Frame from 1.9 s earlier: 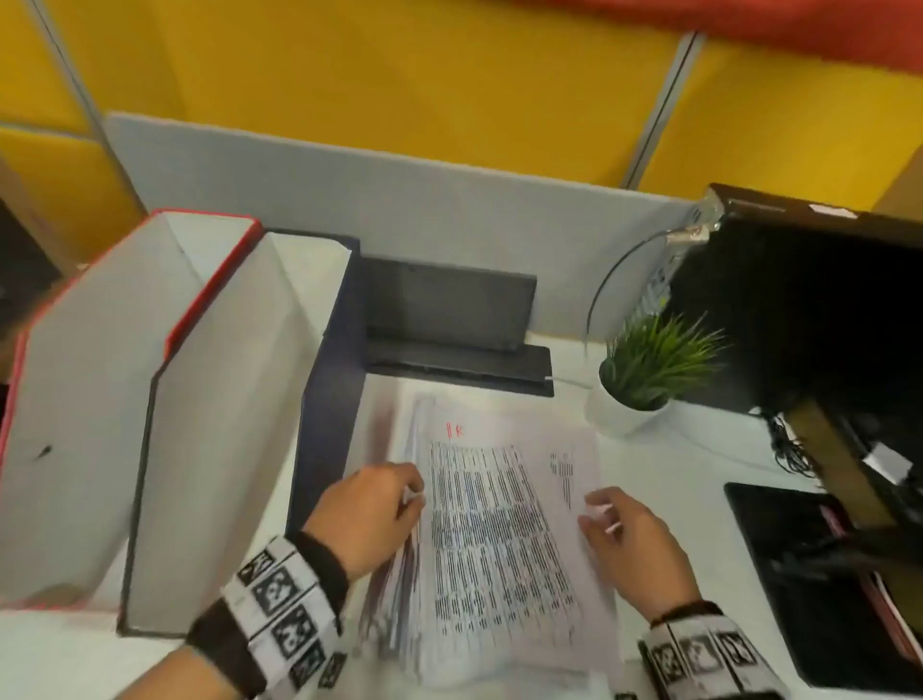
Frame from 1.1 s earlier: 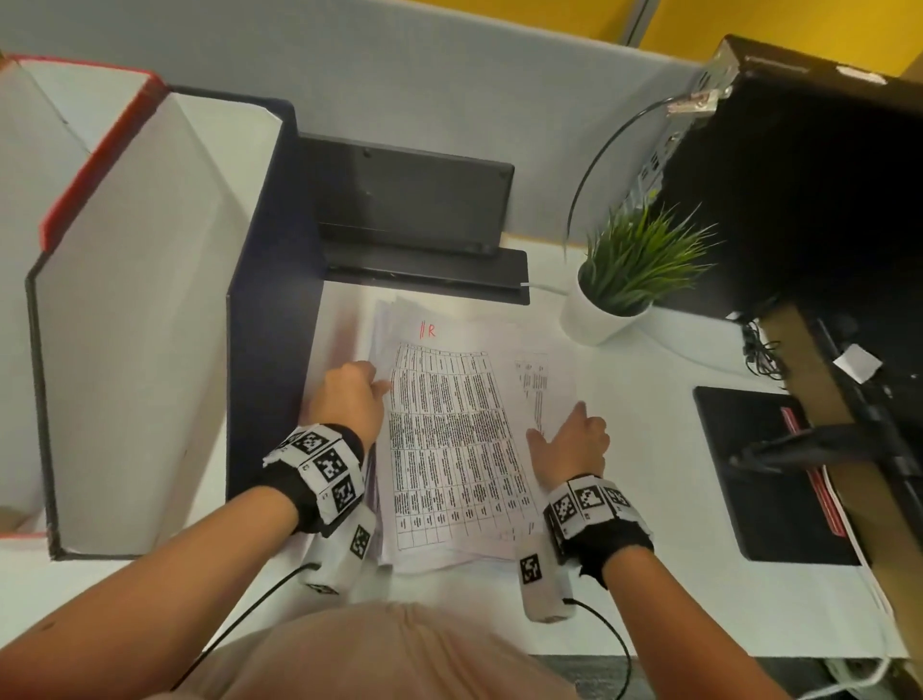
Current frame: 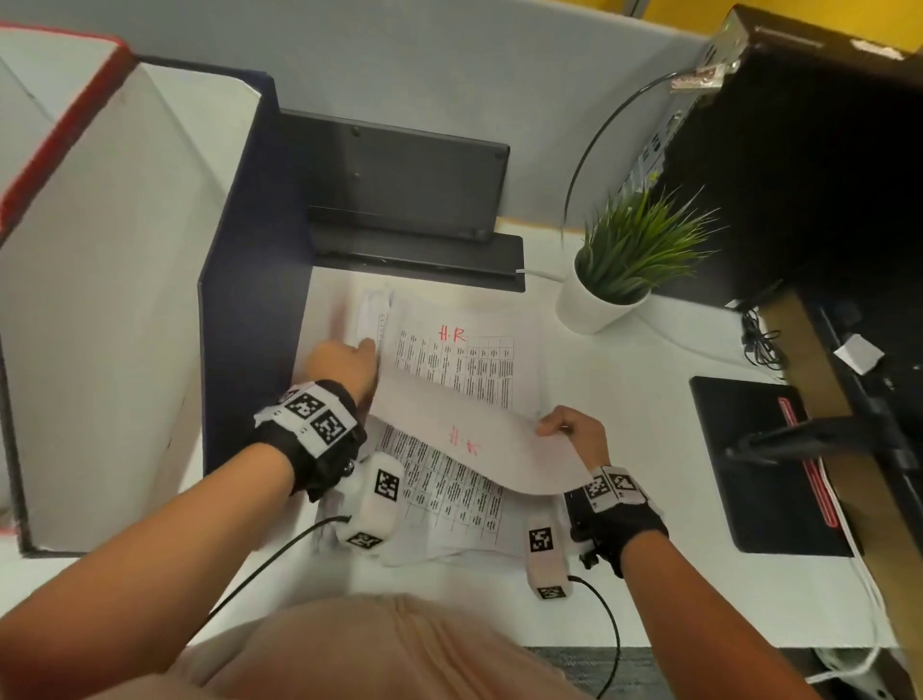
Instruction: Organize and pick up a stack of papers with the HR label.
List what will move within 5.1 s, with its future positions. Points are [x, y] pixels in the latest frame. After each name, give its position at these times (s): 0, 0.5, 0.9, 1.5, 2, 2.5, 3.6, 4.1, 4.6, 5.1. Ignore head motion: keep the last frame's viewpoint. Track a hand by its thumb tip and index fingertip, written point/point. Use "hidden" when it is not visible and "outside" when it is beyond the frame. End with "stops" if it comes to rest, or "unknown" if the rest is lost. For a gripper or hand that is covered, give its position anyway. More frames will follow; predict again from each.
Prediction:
left hand: [369, 341]/[372, 369] [388, 369]/[379, 391] [389, 356]/[398, 340] [363, 345]/[384, 352] [382, 375]/[379, 385] [379, 369]/[387, 372] [387, 373]/[380, 373] [386, 374]/[409, 365] [374, 370]/[397, 374] [395, 368]/[389, 375]

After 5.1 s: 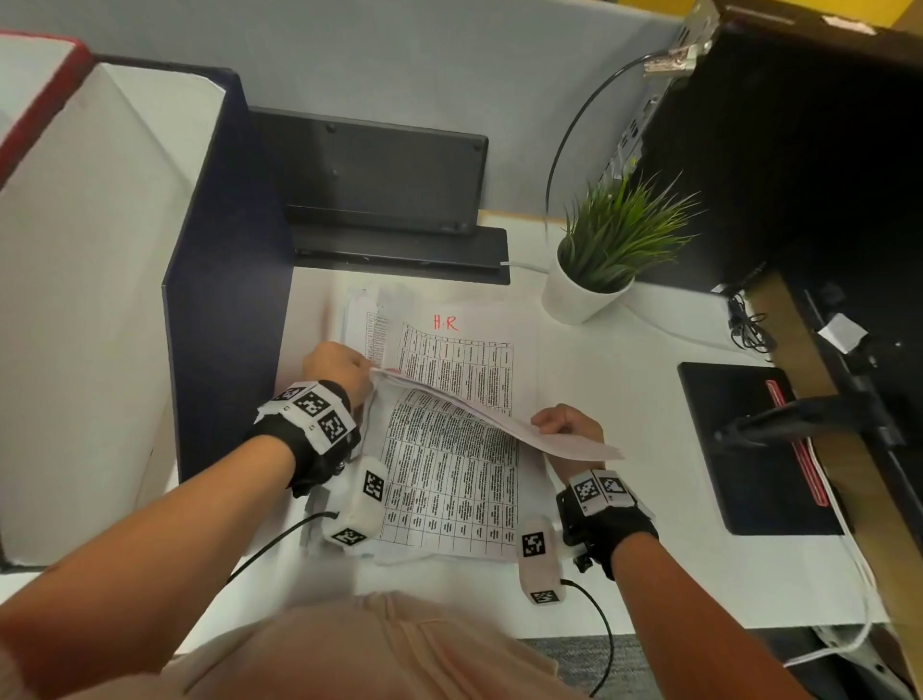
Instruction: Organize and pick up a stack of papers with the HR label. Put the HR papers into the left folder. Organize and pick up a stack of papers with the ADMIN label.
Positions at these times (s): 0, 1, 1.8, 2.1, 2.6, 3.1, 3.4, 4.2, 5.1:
first stack of HR papers: [456, 450] [477, 412] [466, 339] [471, 278] outside outside outside outside outside
stack of ADMIN papers: hidden hidden [425, 469] [425, 469] [425, 469] [425, 469] [425, 469] [425, 469] [433, 427]
left hand: [379, 366]/[373, 373] [425, 363]/[417, 346] [417, 327]/[406, 300] [406, 299]/[399, 289] outside outside outside outside [375, 361]/[362, 378]
right hand: [542, 437]/[544, 422] [532, 372]/[543, 358] [514, 336]/[539, 309] [518, 302]/[546, 275] [494, 344]/[509, 329] [485, 425]/[526, 381] [487, 446]/[512, 393] [484, 425]/[526, 378] [479, 427]/[499, 376]

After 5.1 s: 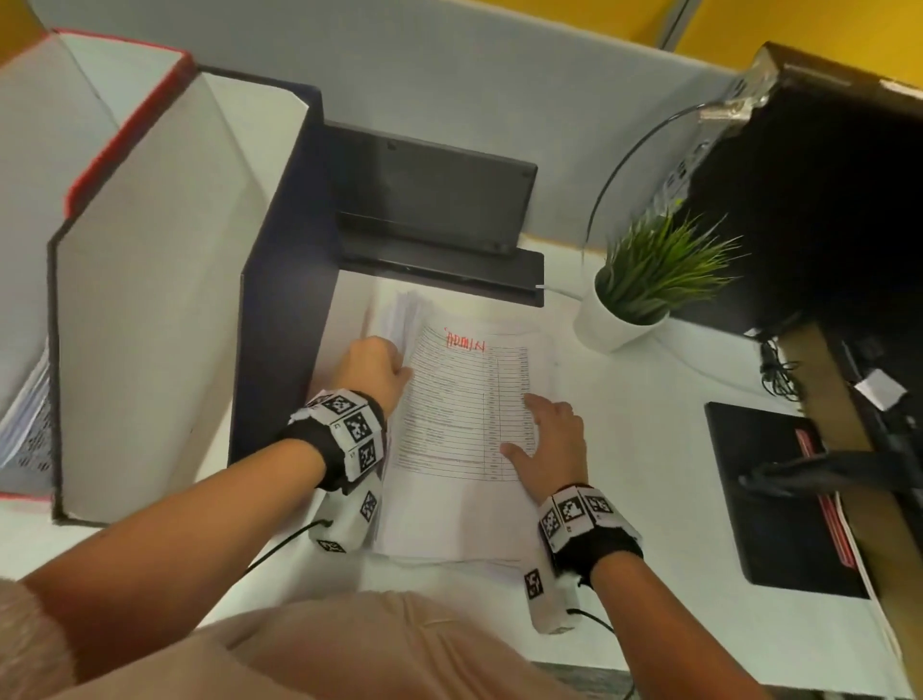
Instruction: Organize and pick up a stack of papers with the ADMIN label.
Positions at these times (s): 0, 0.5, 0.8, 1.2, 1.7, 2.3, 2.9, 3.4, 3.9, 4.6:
stack of ADMIN papers: [461, 436] [468, 442] [471, 449] [477, 450] [485, 455] [484, 457] [488, 463] [489, 448] [490, 460] [494, 456]
left hand: [410, 367]/[398, 381] [415, 357]/[436, 354] [407, 362]/[423, 363] [428, 362]/[412, 363] [406, 366]/[429, 366] [424, 365]/[386, 369] [412, 351]/[409, 370] [429, 360]/[445, 355] [438, 383]/[403, 383] [424, 362]/[439, 360]
right hand: [502, 442]/[527, 394] [518, 431]/[572, 387] [533, 427]/[542, 420] [545, 437]/[551, 432] [542, 443]/[576, 402] [553, 445]/[550, 444] [569, 448]/[570, 445] [551, 426]/[559, 410] [570, 453]/[578, 450] [580, 446]/[582, 442]

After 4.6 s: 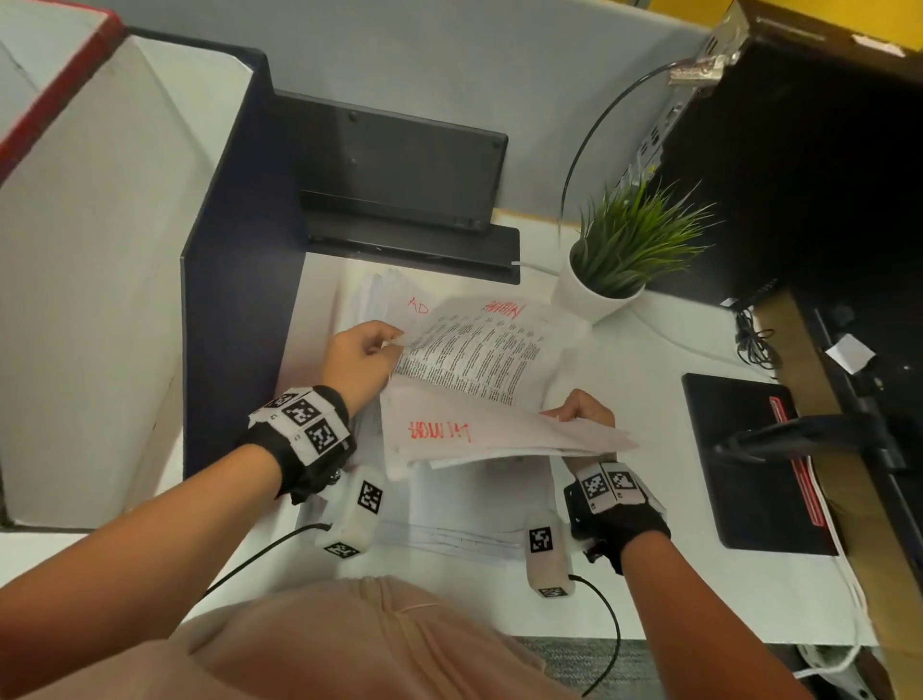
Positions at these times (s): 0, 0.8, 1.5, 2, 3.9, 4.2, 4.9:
left hand: [395, 344]/[410, 342] [403, 348]/[380, 349] [414, 371]/[379, 363] [404, 351]/[401, 357] [396, 329]/[409, 319] [399, 340]/[415, 346] [382, 329]/[414, 337]
right hand: [558, 422]/[559, 418] [548, 436]/[559, 434] [541, 433]/[553, 430] [546, 428]/[552, 424] unknown

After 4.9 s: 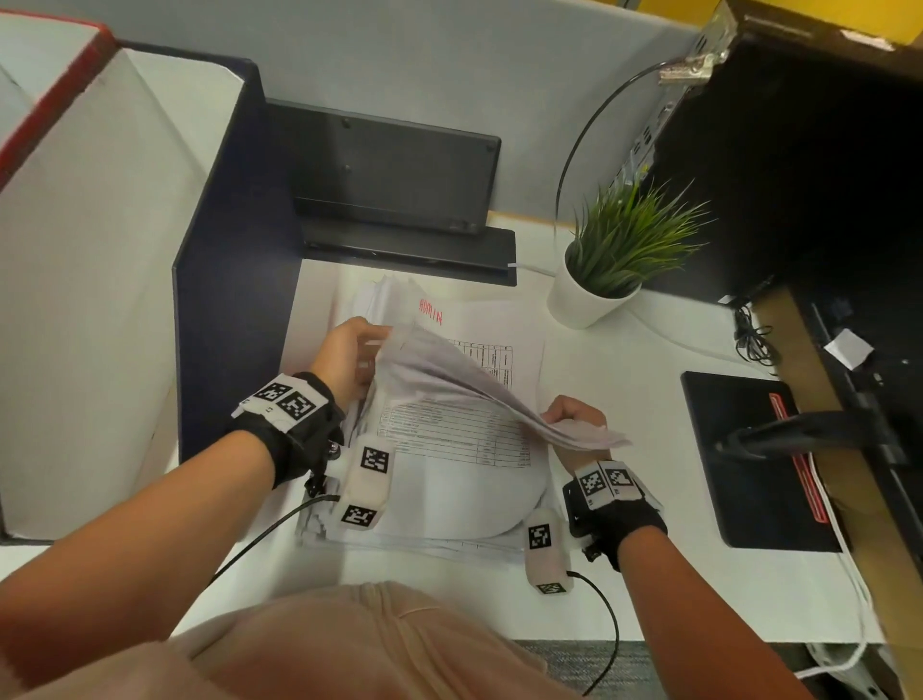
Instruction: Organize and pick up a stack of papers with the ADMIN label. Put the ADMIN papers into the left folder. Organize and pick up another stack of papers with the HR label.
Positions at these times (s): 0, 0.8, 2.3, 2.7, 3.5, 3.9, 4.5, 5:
stack of ADMIN papers: [461, 430] [468, 440] [493, 303] [335, 218] [151, 319] [173, 375] [129, 394] [129, 394]
left hand: [378, 334]/[410, 341] [391, 374]/[399, 375] [432, 351]/[422, 328] [285, 242]/[269, 229] [134, 337]/[120, 320] [164, 375]/[144, 353] [374, 239]/[397, 221] [394, 363]/[369, 375]
right hand: [553, 392]/[541, 390] [524, 427]/[552, 403] [519, 359]/[540, 341] [515, 322]/[546, 281] [497, 430]/[534, 386] [497, 431]/[539, 387] [493, 428]/[537, 386] [483, 438]/[534, 383]

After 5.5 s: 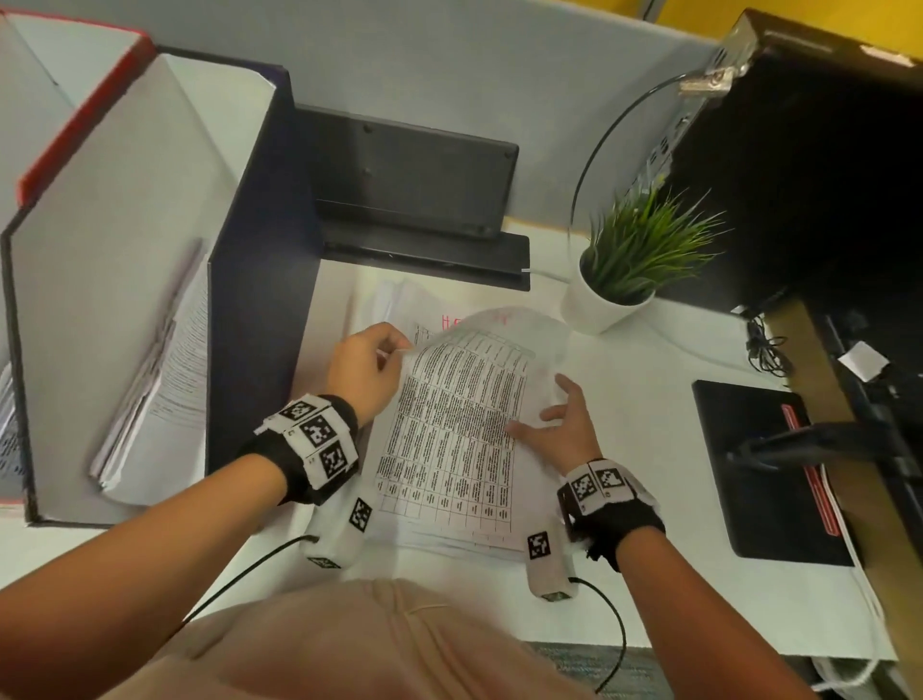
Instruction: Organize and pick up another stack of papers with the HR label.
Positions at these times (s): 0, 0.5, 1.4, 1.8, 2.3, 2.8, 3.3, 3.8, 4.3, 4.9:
second stack of HR papers: [459, 426] [463, 438] [473, 426] [468, 439] [466, 439] [470, 432] [469, 443] stops
left hand: [396, 349]/[411, 350] [389, 336]/[379, 356] [412, 332]/[432, 335] [413, 347]/[382, 359] [401, 353]/[390, 374] [398, 340]/[422, 341] [395, 337]/[386, 361] [402, 353]/[394, 364] [409, 348]/[417, 351] [400, 341]/[385, 365]
right hand: [505, 422]/[555, 376] [535, 426]/[549, 429] [533, 416]/[559, 392] [555, 443]/[556, 442] [552, 428]/[556, 423] [546, 416]/[571, 403] [554, 434]/[565, 434] [545, 431]/[541, 421] [541, 422]/[568, 423] [561, 442]/[561, 442]

